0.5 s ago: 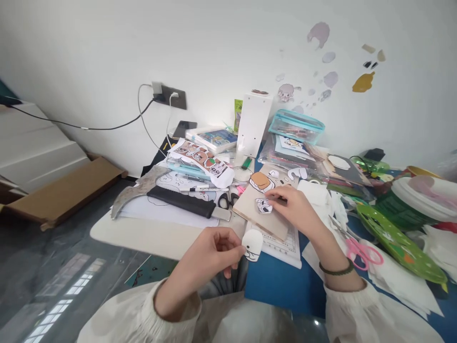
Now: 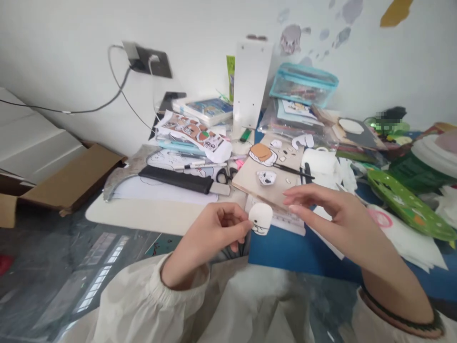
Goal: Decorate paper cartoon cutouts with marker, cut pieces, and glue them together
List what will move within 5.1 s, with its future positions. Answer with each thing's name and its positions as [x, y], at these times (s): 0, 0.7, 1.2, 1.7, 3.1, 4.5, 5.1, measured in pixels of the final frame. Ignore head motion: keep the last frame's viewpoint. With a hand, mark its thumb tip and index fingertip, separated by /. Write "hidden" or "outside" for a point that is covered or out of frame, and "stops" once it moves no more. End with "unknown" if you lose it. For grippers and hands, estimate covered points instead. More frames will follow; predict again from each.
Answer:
round white cartoon face cutout: [260, 218] [281, 238] [280, 232] [286, 236] [285, 231] stops
left hand: [256, 228]/[244, 233] [280, 246]/[266, 253] [277, 243]/[269, 253] [279, 244]/[275, 254] [279, 243]/[274, 253] [279, 242]/[271, 252] [278, 241]/[270, 251]
right hand: [289, 207]/[284, 201] [279, 256]/[280, 222] [274, 243]/[270, 251] [279, 247]/[271, 253] [279, 243]/[279, 257] [281, 244]/[275, 240] [291, 246]/[286, 224]

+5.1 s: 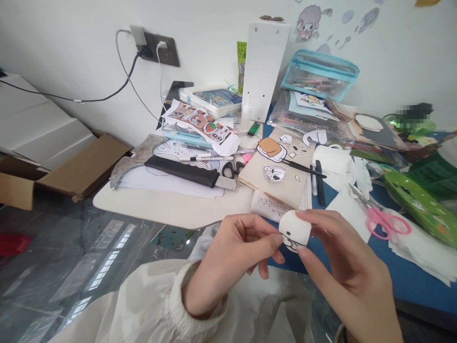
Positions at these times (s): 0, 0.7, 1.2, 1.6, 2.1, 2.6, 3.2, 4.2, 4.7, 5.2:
round white cartoon face cutout: [295, 231] [295, 231] [294, 231] [289, 222] [287, 189] [283, 188] stops
tiny white paper piece: hidden hidden hidden hidden [271, 195] [276, 197] [282, 212] [233, 189] [225, 189] hidden
left hand: [288, 239]/[279, 248] [291, 243]/[279, 251] [287, 241]/[279, 251] [283, 230]/[275, 241] [272, 191]/[269, 196] [278, 195]/[276, 207] [285, 218]/[289, 215] [240, 194]/[237, 187] [229, 193]/[230, 187] [242, 219]/[245, 209]
right hand: [302, 245]/[298, 222] [299, 238]/[297, 223] [298, 240]/[297, 223] [290, 235]/[289, 204] [286, 197]/[287, 177] [284, 204]/[282, 198] [291, 220]/[284, 215] [311, 233]/[299, 226] [358, 173]/[366, 172] [398, 159]/[398, 160]

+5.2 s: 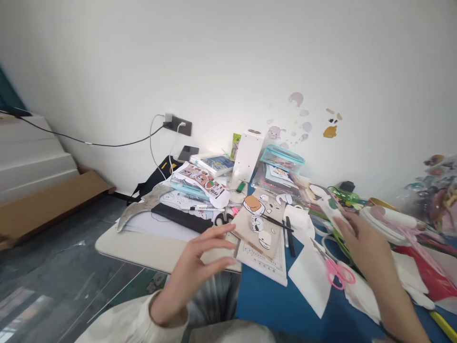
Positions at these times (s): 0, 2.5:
white and green glue tube: [333, 212] [278, 284]
white glue cap: [317, 191] [316, 292]
left hand: [236, 257]/[239, 249] [275, 327]/[273, 312]
right hand: [332, 219]/[336, 219] [313, 293]/[301, 283]

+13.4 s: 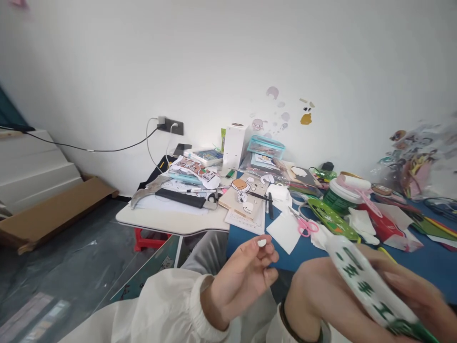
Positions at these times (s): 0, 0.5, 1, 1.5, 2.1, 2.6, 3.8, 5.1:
tiny white paper piece: [261, 243] [252, 233] hidden hidden hidden hidden hidden hidden
white and green glue tube: [368, 283] [259, 250] [237, 231] [253, 249] [254, 258] [254, 256] [258, 252] [256, 249]
white glue cap: hidden hidden hidden [290, 246] [295, 266] [298, 265] [270, 252] [272, 247]
left hand: [257, 239]/[263, 244] [252, 229]/[261, 233] [260, 249]/[259, 243] [266, 265]/[270, 254] [267, 272]/[267, 262] [262, 264]/[262, 262] [263, 257]/[260, 264] [263, 267]/[264, 259]
right hand: [424, 337]/[373, 266] [262, 264]/[259, 250] [281, 209]/[284, 207] [289, 248]/[291, 246] [294, 264]/[297, 268] [298, 268]/[302, 273] [271, 255]/[282, 273] [267, 245]/[261, 248]

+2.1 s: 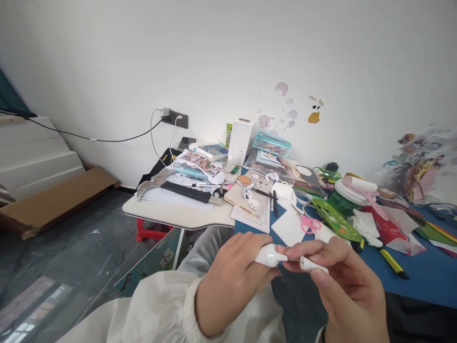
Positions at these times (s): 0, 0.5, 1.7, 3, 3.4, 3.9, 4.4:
tiny white paper piece: hidden hidden hidden hidden [255, 234] [247, 221] [250, 225]
white and green glue tube: [267, 255] [268, 254] [269, 249] [267, 246] [319, 214] [299, 210] [291, 205]
white glue cap: [313, 266] [314, 265] [280, 249] [283, 245] [300, 200] hidden hidden
left hand: [278, 269]/[279, 260] [275, 261]/[273, 260] [272, 254]/[269, 261] [271, 264]/[272, 256] [255, 234]/[260, 231] [249, 225]/[249, 219] [252, 228]/[251, 222]
right hand: [312, 264]/[316, 268] [313, 267]/[319, 273] [282, 253]/[292, 270] [277, 242]/[272, 245] [330, 224]/[331, 217] [294, 216]/[298, 215] [269, 226]/[265, 225]

